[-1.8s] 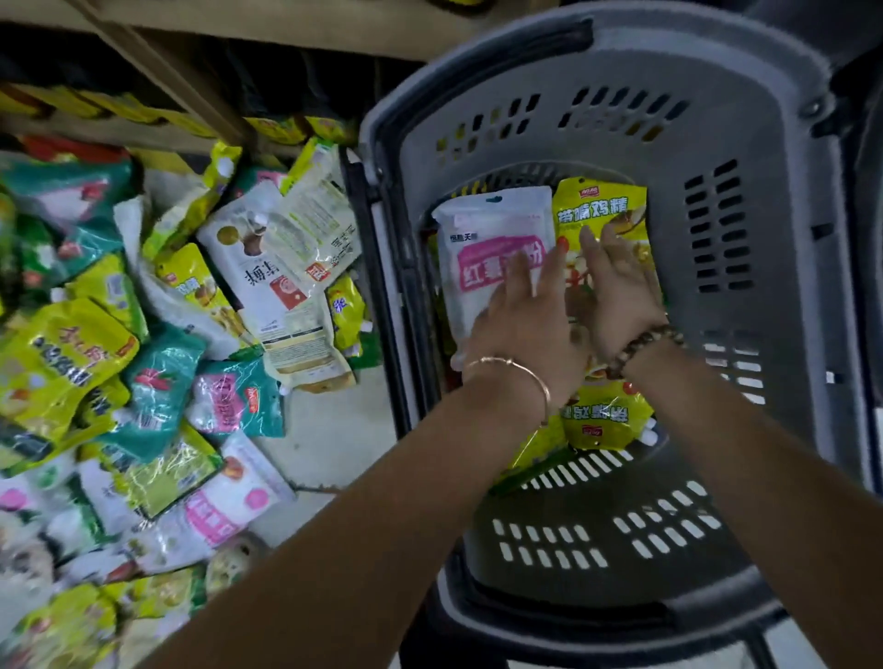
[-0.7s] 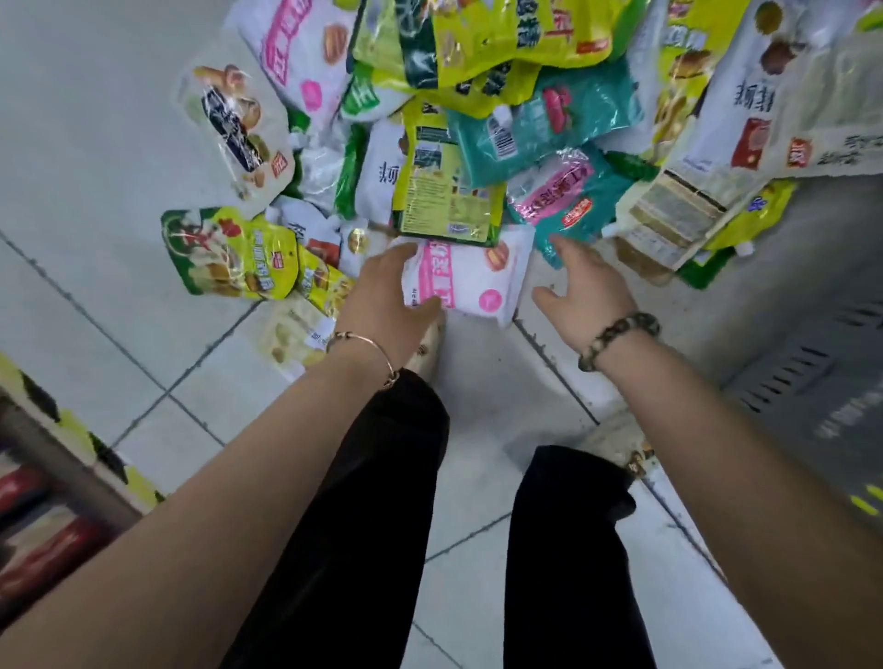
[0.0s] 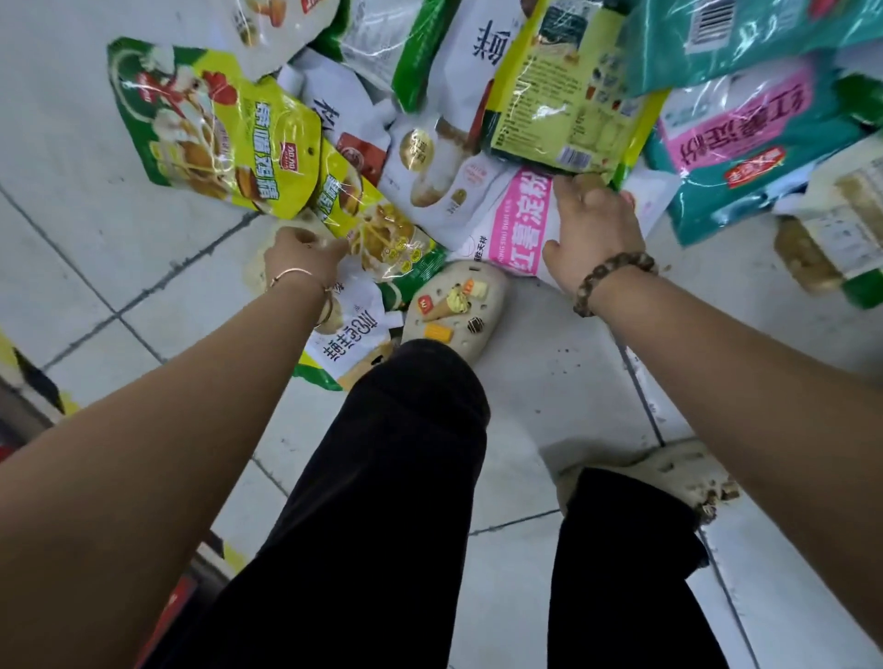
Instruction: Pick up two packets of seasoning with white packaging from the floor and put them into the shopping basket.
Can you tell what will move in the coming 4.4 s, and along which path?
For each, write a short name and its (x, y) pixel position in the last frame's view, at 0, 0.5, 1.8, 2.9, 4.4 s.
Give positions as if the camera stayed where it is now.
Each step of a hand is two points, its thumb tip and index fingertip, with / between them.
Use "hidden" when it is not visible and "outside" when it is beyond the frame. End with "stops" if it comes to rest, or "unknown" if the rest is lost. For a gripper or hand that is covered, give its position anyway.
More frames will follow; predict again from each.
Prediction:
white and pink sweet potato starch packet: (552, 223) (559, 222) (669, 334) hidden outside
white and beige mushroom seasoning pouch: (335, 314) (328, 304) (438, 255) hidden outside
left hand: (344, 236)/(312, 234) (342, 298)/(279, 230) (383, 126)/(314, 128) unknown
right hand: (548, 241)/(560, 175) (519, 256)/(589, 179) (683, 332)/(693, 327) unknown

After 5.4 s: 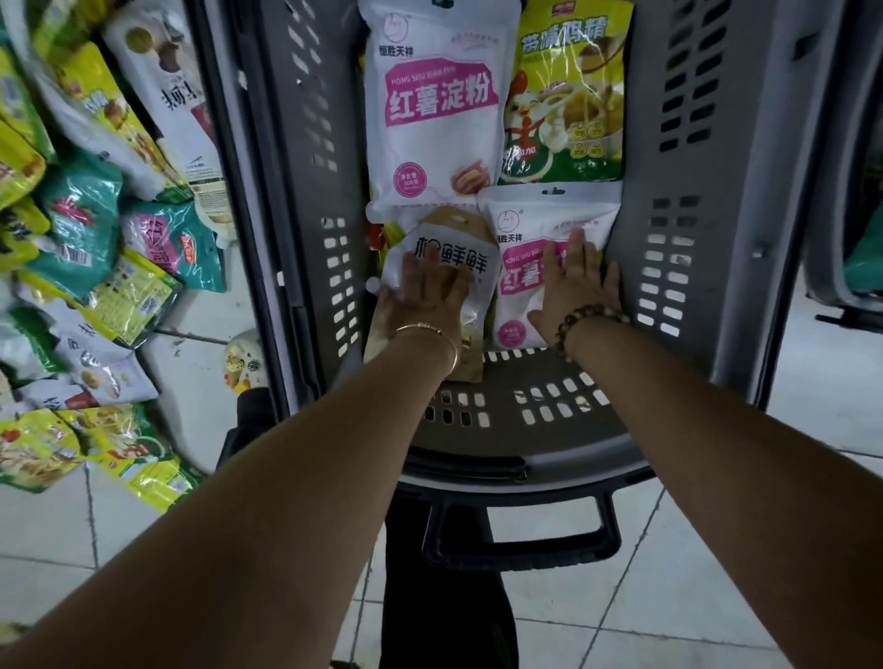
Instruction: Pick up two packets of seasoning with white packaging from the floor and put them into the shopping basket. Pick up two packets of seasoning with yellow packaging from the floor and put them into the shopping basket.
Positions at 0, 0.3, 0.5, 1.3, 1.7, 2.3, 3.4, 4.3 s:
white and pink sweet potato starch packet: (549, 262) (531, 254) stops
white and beige mushroom seasoning pouch: (439, 290) (417, 274) stops
yellow chicken bouillon pouch with dark green base: (14, 159) (14, 159) (14, 159) (14, 159) (14, 159) (14, 159) (55, 258) (34, 276)
yellow seasoning packet with blue lettering: (1, 96) (1, 96) (1, 96) (1, 96) (1, 96) (1, 96) outside (68, 152)
left hand: (447, 331)/(463, 258) (457, 274)/(456, 178) (302, 229)/(267, 100) outside outside outside outside outside
right hand: (528, 309)/(550, 235) (501, 282)/(532, 218) (428, 227)/(468, 132) outside outside outside outside (9, 135)/(39, 93)

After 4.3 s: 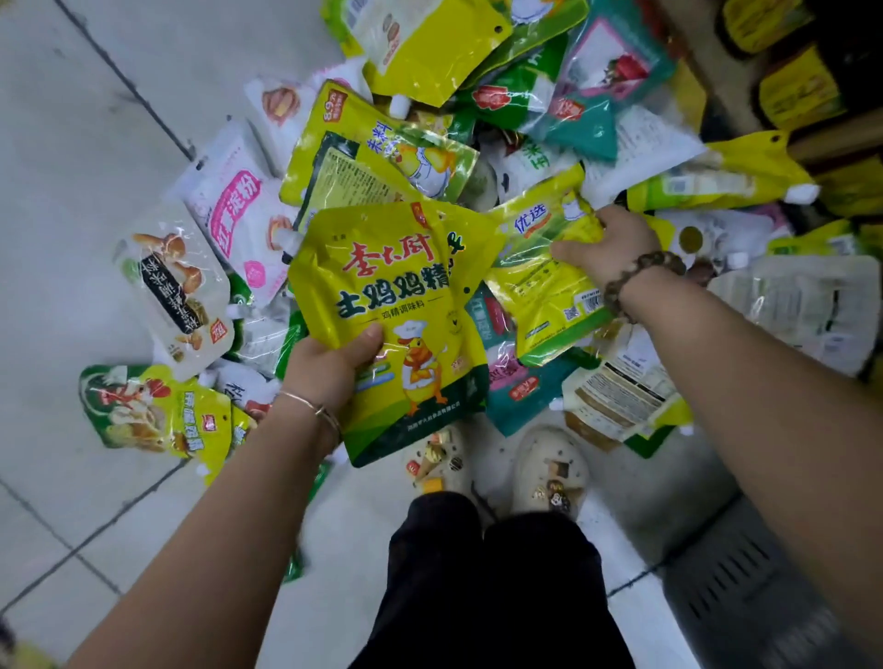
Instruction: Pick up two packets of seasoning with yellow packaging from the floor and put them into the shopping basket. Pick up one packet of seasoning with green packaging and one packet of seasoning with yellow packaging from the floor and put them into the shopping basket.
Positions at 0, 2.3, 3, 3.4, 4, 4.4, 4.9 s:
yellow chicken bouillon pouch with dark green base: (393, 324) outside outside outside outside hidden hidden
yellow seasoning packet with blue lettering: (545, 265) outside outside outside outside outside hidden
left hand: (380, 323)/(380, 336) outside outside outside outside outside (539, 330)/(525, 269)
right hand: (546, 240)/(585, 214) outside outside outside outside outside (654, 402)/(687, 350)

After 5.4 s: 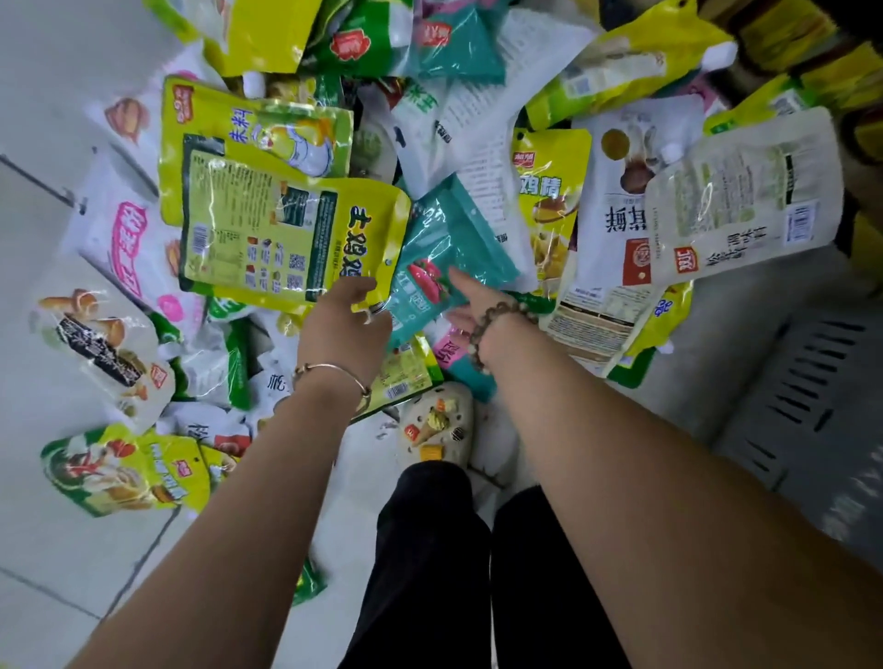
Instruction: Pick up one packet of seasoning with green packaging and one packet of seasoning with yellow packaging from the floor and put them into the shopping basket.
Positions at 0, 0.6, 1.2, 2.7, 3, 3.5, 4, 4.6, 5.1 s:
teal green starch packet with barcode: (439, 255) (463, 263) (382, 314) (276, 361) (339, 301) hidden hidden outside outside
yellow chicken bouillon pouch with printed text panel: (290, 232) (290, 232) (290, 232) (497, 253) (679, 270) outside outside outside outside
left hand: (380, 306)/(373, 276) (355, 316)/(346, 293) (389, 351)/(354, 320) (283, 375)/(274, 364) (354, 357)/(342, 323) unknown
right hand: (438, 268)/(450, 301) (510, 253)/(504, 281) (417, 249)/(412, 255) (478, 273)/(524, 250) (652, 294)/(716, 260) outside outside outside outside

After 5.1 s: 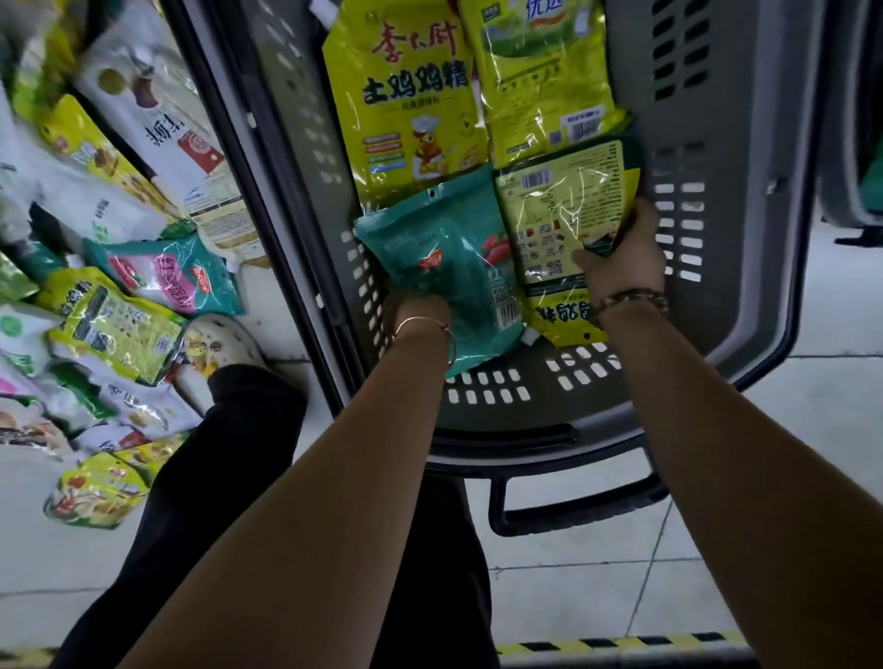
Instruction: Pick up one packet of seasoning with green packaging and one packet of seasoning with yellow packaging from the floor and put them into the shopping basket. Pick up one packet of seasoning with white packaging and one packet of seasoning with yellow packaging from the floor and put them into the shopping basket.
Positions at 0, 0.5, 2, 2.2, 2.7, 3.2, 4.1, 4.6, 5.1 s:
white corn starch packet with green lettering: (90, 204) (90, 204) (90, 204) (90, 204) (90, 204) (81, 202) (68, 289) (66, 294) (15, 296)
yellow spouted pouch with cartoon rooster: (99, 152) (99, 152) (99, 152) (99, 152) (99, 152) (99, 152) (99, 175) (117, 181) (106, 142)
left hand: (418, 293)/(412, 284) (496, 330)/(437, 219) outside outside (82, 295)/(48, 268) (95, 278)/(80, 275) (35, 276)/(20, 276) (31, 281)/(18, 280) outside
right hand: (578, 251)/(625, 206) (516, 281)/(576, 195) (17, 210)/(3, 136) (36, 238)/(42, 194) (101, 217)/(110, 187) (61, 183)/(77, 189) (72, 213)/(109, 207) (84, 166)/(85, 173) (24, 105)/outside

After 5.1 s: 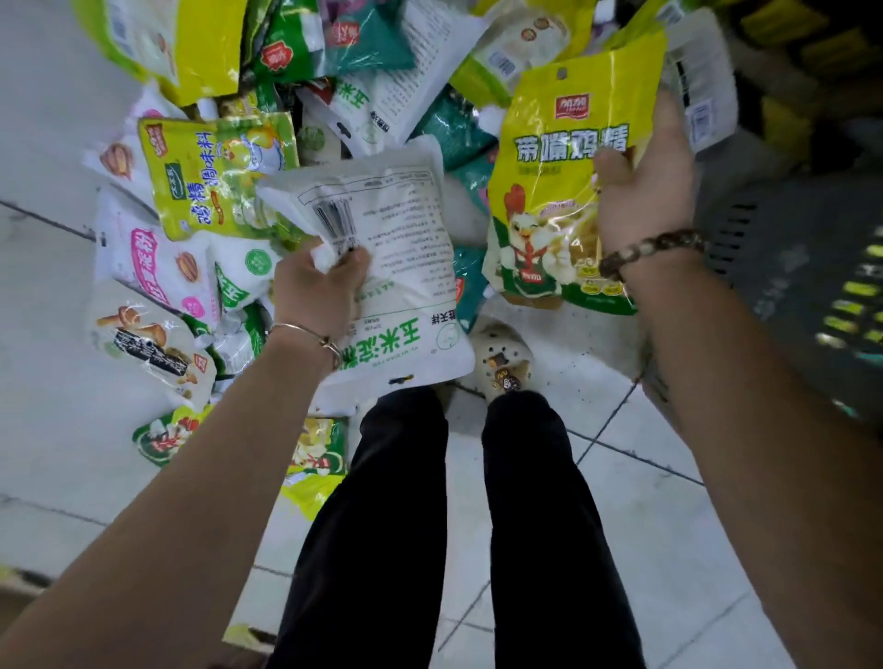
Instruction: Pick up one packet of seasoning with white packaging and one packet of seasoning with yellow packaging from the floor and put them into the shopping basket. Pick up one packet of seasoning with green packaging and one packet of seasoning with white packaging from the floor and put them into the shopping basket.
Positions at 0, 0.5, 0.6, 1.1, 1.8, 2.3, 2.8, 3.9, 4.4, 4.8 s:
white corn starch packet with green lettering: (379, 273) (645, 299) (801, 329) outside outside outside outside hidden hidden hidden
yellow spouted pouch with cartoon rooster: (577, 179) outside outside outside outside outside outside outside hidden hidden
teal green starch packet with pink label: (469, 287) (469, 287) (469, 287) (469, 287) (469, 287) (469, 287) (469, 287) (469, 287) (469, 287) (428, 267)
left hand: (361, 236)/(318, 224) (573, 255)/(578, 282) (737, 278)/(667, 309) outside outside/(881, 237) (856, 332)/outside (881, 335)/outside (525, 311)/(495, 257) (438, 320)/(431, 283) (440, 274)/(441, 226)
right hand: (606, 144)/(641, 75) outside outside outside outside outside outside (649, 273)/(666, 214) (500, 287)/(511, 263) (544, 251)/(547, 238)

